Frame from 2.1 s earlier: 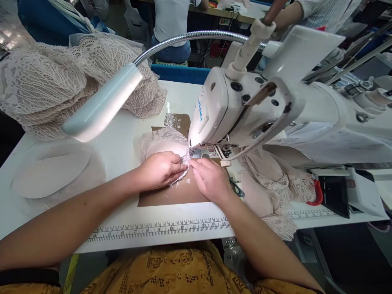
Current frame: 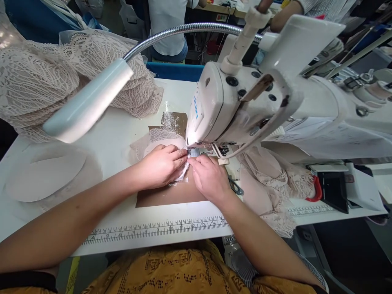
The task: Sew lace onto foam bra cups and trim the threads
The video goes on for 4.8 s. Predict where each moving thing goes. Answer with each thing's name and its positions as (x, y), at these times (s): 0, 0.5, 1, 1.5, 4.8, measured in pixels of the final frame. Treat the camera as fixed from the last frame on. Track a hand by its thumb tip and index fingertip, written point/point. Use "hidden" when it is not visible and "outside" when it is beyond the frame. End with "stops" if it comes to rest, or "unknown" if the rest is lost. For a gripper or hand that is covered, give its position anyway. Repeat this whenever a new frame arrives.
beige foam bra cup with lace: (160, 149) (160, 149) (161, 150) (161, 149) (138, 131)
beige foam bra cup with lace: (49, 177) (49, 177) (49, 177) (49, 177) (160, 206)
left hand: (184, 170)/(187, 160) (182, 171)/(186, 158) (183, 171)/(188, 165) (182, 177)/(188, 173) (168, 188)/(177, 173)

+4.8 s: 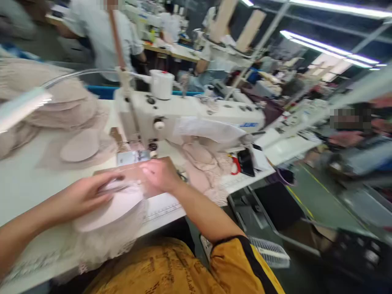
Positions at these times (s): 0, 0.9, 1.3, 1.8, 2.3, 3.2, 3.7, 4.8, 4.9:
beige foam bra cup with lace: (111, 214) (129, 191) (129, 191) (128, 190) (124, 188) (123, 188) (120, 186) (114, 181) (113, 180)
left hand: (115, 191)/(126, 177) (126, 163)/(127, 166) (127, 158)/(128, 160) (132, 178)/(135, 161) (129, 175)/(137, 159) (126, 175)/(137, 159) (120, 172)/(135, 160) (131, 172)/(137, 165) (130, 171)/(137, 165)
right hand: (144, 168)/(138, 169) (139, 175)/(141, 178) (143, 172)/(141, 168) (141, 173)/(139, 164) (140, 171)/(140, 163) (140, 171)/(142, 164) (141, 172)/(140, 163) (145, 169)/(138, 166) (145, 170)/(138, 165)

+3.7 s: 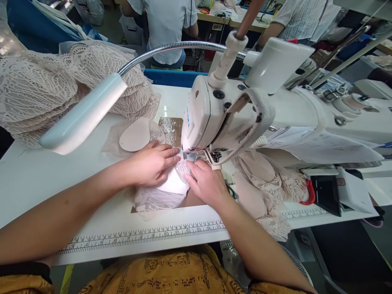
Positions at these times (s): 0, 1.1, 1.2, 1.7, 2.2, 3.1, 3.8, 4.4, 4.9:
beige foam bra cup with lace: (165, 185) (161, 179) (161, 178) (160, 172) (162, 164) (159, 155) (160, 162) stops
left hand: (167, 170)/(181, 159) (178, 174)/(183, 165) (177, 172)/(183, 165) (178, 171)/(187, 163) (177, 167)/(185, 159) (170, 183)/(165, 179) (169, 166)/(157, 172) (160, 181)/(170, 179) (169, 168)/(176, 165)
right hand: (186, 174)/(185, 162) (191, 172)/(183, 165) (191, 172)/(183, 164) (191, 169)/(184, 161) (191, 171)/(183, 163) (188, 177)/(180, 173) (181, 183)/(177, 175) (183, 182)/(178, 175) (187, 176)/(181, 170)

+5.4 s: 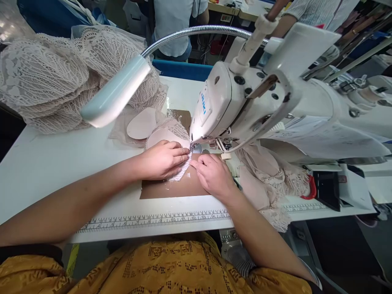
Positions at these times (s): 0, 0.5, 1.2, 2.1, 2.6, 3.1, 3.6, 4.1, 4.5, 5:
beige foam bra cup with lace: (168, 149) (168, 146) (169, 143) (168, 142) (168, 143) (167, 142) (167, 140) (166, 138) (162, 142) (163, 161)
left hand: (183, 168)/(191, 159) (184, 168)/(191, 156) (182, 172)/(189, 166) (181, 173)/(184, 175) (184, 163)/(191, 157) (185, 162)/(191, 155) (181, 160)/(192, 157) (183, 156)/(191, 150) (179, 158)/(183, 147) (187, 172)/(190, 160)
right hand: (197, 167)/(190, 162) (199, 163)/(192, 159) (202, 169)/(192, 166) (198, 173)/(187, 171) (196, 174)/(189, 173) (199, 169)/(191, 168) (202, 164)/(192, 155) (201, 163)/(191, 155) (201, 163)/(192, 155) (203, 163)/(194, 159)

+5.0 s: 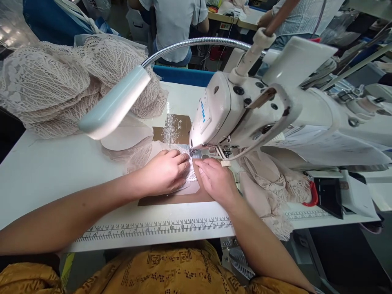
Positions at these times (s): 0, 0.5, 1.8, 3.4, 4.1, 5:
beige foam bra cup with lace: (163, 167) (164, 164) (161, 153) (131, 143) (160, 182) (164, 203)
dark metal thread snips: (239, 189) (239, 189) (239, 189) hidden hidden (196, 176)
left hand: (186, 178)/(190, 166) (185, 176)/(192, 163) (185, 170)/(191, 163) (159, 161)/(166, 166) (162, 164)/(169, 150) (168, 179)/(180, 170)
right hand: (203, 169)/(194, 164) (195, 176)/(191, 175) (193, 177)/(190, 170) (214, 181)/(209, 172) (231, 176)/(221, 166) (185, 182)/(183, 169)

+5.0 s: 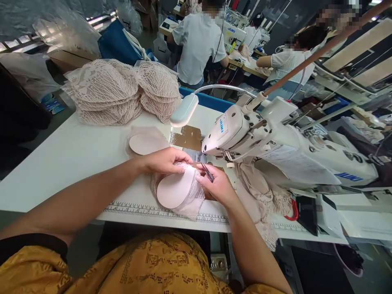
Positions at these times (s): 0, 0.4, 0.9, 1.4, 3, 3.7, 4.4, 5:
beige foam bra cup with lace: (178, 190) (179, 192) (176, 193) (175, 196) (182, 179) (179, 168) (179, 161) (181, 161)
dark metal thread snips: (207, 172) (203, 172) (203, 170) (195, 174) (204, 175) (202, 174) (200, 173) (206, 172)
left hand: (186, 171)/(194, 167) (191, 176)/(188, 172) (190, 173)/(188, 177) (191, 177)/(182, 181) (197, 170)/(197, 168) (193, 168)/(200, 159) (189, 160)/(198, 155) (189, 164)/(193, 157)
right hand: (197, 176)/(195, 167) (194, 172)/(191, 174) (201, 170)/(192, 165) (192, 177)/(190, 173) (203, 176)/(196, 167) (203, 175)/(197, 166) stops

